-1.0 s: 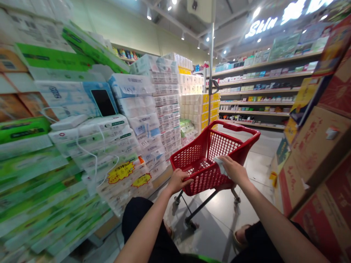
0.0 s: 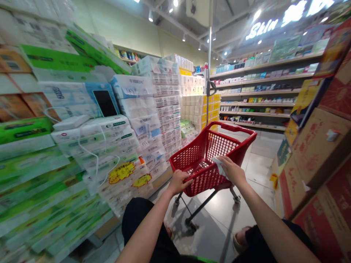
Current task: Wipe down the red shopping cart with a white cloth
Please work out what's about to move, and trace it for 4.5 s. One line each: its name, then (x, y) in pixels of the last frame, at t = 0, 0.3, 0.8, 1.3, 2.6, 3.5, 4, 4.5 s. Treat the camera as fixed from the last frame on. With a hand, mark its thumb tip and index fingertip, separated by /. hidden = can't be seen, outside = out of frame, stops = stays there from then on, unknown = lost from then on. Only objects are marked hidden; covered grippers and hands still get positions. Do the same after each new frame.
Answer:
white cloth: (220, 164) (204, 176) (220, 169) (204, 183) (207, 189) (224, 183) (208, 181) (216, 183)
left hand: (193, 181)/(187, 183) (198, 183)/(194, 181) (203, 185)/(198, 185) (203, 184)/(199, 179) (205, 191)/(196, 178) (203, 181)/(198, 178) (202, 180)/(200, 173) (208, 182)/(207, 173)
right hand: (222, 164)/(216, 158) (207, 179)/(200, 170) (223, 168)/(217, 162) (207, 184)/(200, 173) (213, 190)/(204, 179) (228, 183)/(221, 172) (208, 184)/(204, 170) (216, 188)/(214, 172)

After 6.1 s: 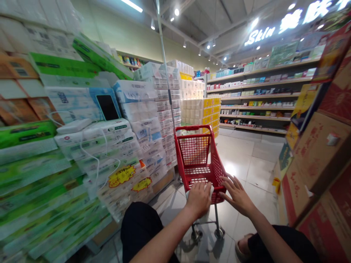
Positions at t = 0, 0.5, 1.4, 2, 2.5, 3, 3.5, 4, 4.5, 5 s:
white cloth: (201, 194) (204, 195) (198, 190) (192, 190) (195, 184) (196, 182) (196, 180) (186, 167) (200, 179) (190, 168)
left hand: (211, 196)/(211, 183) (217, 190)/(215, 187) (216, 188)/(214, 188) (198, 193)/(207, 190) (200, 192)/(205, 190) unknown
right hand: (222, 193)/(220, 185) (220, 193)/(215, 183) (223, 192)/(219, 181) (228, 192)/(221, 182) (232, 190)/(225, 179) (234, 189)/(227, 178) (217, 189)/(211, 176) (207, 192)/(207, 173) (213, 185)/(214, 182) (217, 188)/(224, 188)

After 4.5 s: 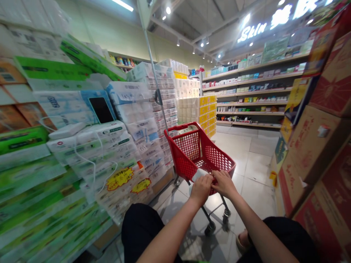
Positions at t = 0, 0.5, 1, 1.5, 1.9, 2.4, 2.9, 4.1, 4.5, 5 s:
white cloth: (199, 178) (188, 167) (193, 171) (196, 170) (185, 163) (199, 172) (178, 160) (188, 164) (178, 154) (189, 163)
left hand: (210, 185)/(213, 178) (195, 171)/(199, 165) (201, 177)/(207, 168) (202, 178)/(206, 165) (189, 169)/(196, 160) (202, 181)/(209, 170) (183, 161)/(188, 155) (188, 169)/(196, 162) (180, 159)/(186, 153) (187, 169)/(195, 161)
right hand: (211, 183)/(213, 180) (215, 185)/(222, 185) (218, 184)/(223, 185) (221, 182)/(226, 184) (219, 183)/(225, 184) (217, 183)/(222, 183) (216, 183)/(222, 185) (216, 185)/(222, 187) stops

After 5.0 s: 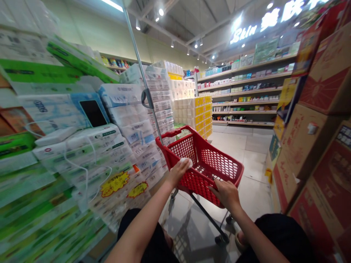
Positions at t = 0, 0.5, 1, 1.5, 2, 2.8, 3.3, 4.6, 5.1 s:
red shopping cart: (198, 164) (197, 164) (197, 163) (199, 164) (198, 164) (191, 165) (190, 165) (187, 167) (187, 167)
white cloth: (185, 164) (185, 165) (209, 189) (215, 187) (238, 184) (209, 198) (220, 184) (203, 192) (210, 183)
left hand: (183, 170)/(191, 162) (186, 175)/(193, 164) (209, 189)/(206, 171) (207, 175)/(208, 169) (200, 173)/(201, 173) (208, 177)/(205, 175) (211, 194)/(205, 190) (194, 183)/(190, 184) (212, 187)/(201, 176)
right hand: (211, 185)/(217, 188) (209, 186)/(209, 177) (210, 181)/(206, 170) (216, 185)/(212, 176) (242, 181)/(236, 178) (207, 192)/(204, 187) (221, 180)/(218, 177) (201, 185)/(201, 185) (204, 177)/(204, 177)

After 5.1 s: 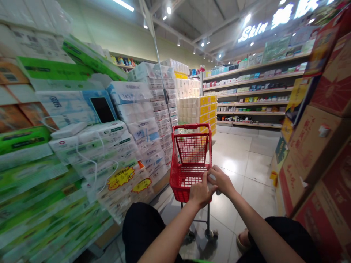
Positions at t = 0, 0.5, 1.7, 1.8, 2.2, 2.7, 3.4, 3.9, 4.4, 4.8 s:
red shopping cart: (191, 165) (191, 167) (205, 172) (205, 172) (204, 172) (205, 171) (207, 163) (205, 162) (205, 161) (201, 163)
white cloth: (214, 182) (212, 176) (224, 174) (221, 181) (226, 171) (225, 174) (228, 173) (223, 183) (216, 186) (232, 183)
left hand: (216, 186)/(206, 174) (220, 200)/(212, 181) (222, 205)/(216, 190) (221, 204)/(216, 190) (220, 206)/(215, 195) (224, 208)/(220, 195) (203, 189)/(200, 180) (200, 187)/(198, 182) (211, 187)/(210, 187) (219, 195)/(219, 182)
right hand: (208, 176)/(208, 176) (209, 171)/(210, 171) (224, 168)/(224, 169) (221, 176)/(221, 177) (224, 166)/(223, 166) (225, 169)/(224, 168) (227, 168)/(226, 167) (226, 178)/(225, 178) (218, 181)/(218, 181) (234, 176)/(233, 175)

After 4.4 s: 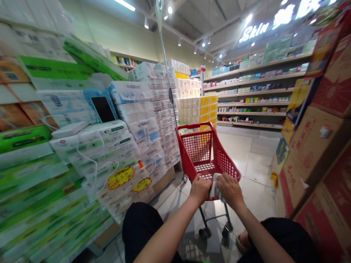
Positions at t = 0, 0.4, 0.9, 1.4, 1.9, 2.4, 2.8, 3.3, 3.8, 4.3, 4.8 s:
red shopping cart: (205, 161) (202, 163) (197, 163) (195, 164) (196, 165) (193, 167) (193, 169) stops
white cloth: (217, 186) (233, 183) (228, 183) (234, 177) (222, 194) (235, 185) (226, 184) (225, 181) (220, 180) (218, 181) (211, 175)
left hand: (211, 187)/(210, 187) (219, 195)/(219, 182) (218, 196)/(218, 183) (209, 194)/(208, 181) (215, 190)/(216, 179) (206, 181)/(206, 171) (205, 180)/(203, 174) (211, 181)/(208, 175) (209, 179)/(209, 169) (208, 187)/(214, 173) (217, 187)/(217, 173)
right hand: (219, 182)/(218, 181) (235, 177)/(233, 176) (229, 178)/(227, 172) (236, 171)/(234, 168) (224, 185)/(224, 185) (238, 178)/(236, 175) (228, 175)/(226, 174) (228, 175)/(227, 172) (222, 176)/(220, 170) (224, 177)/(228, 169) (212, 185)/(208, 173)

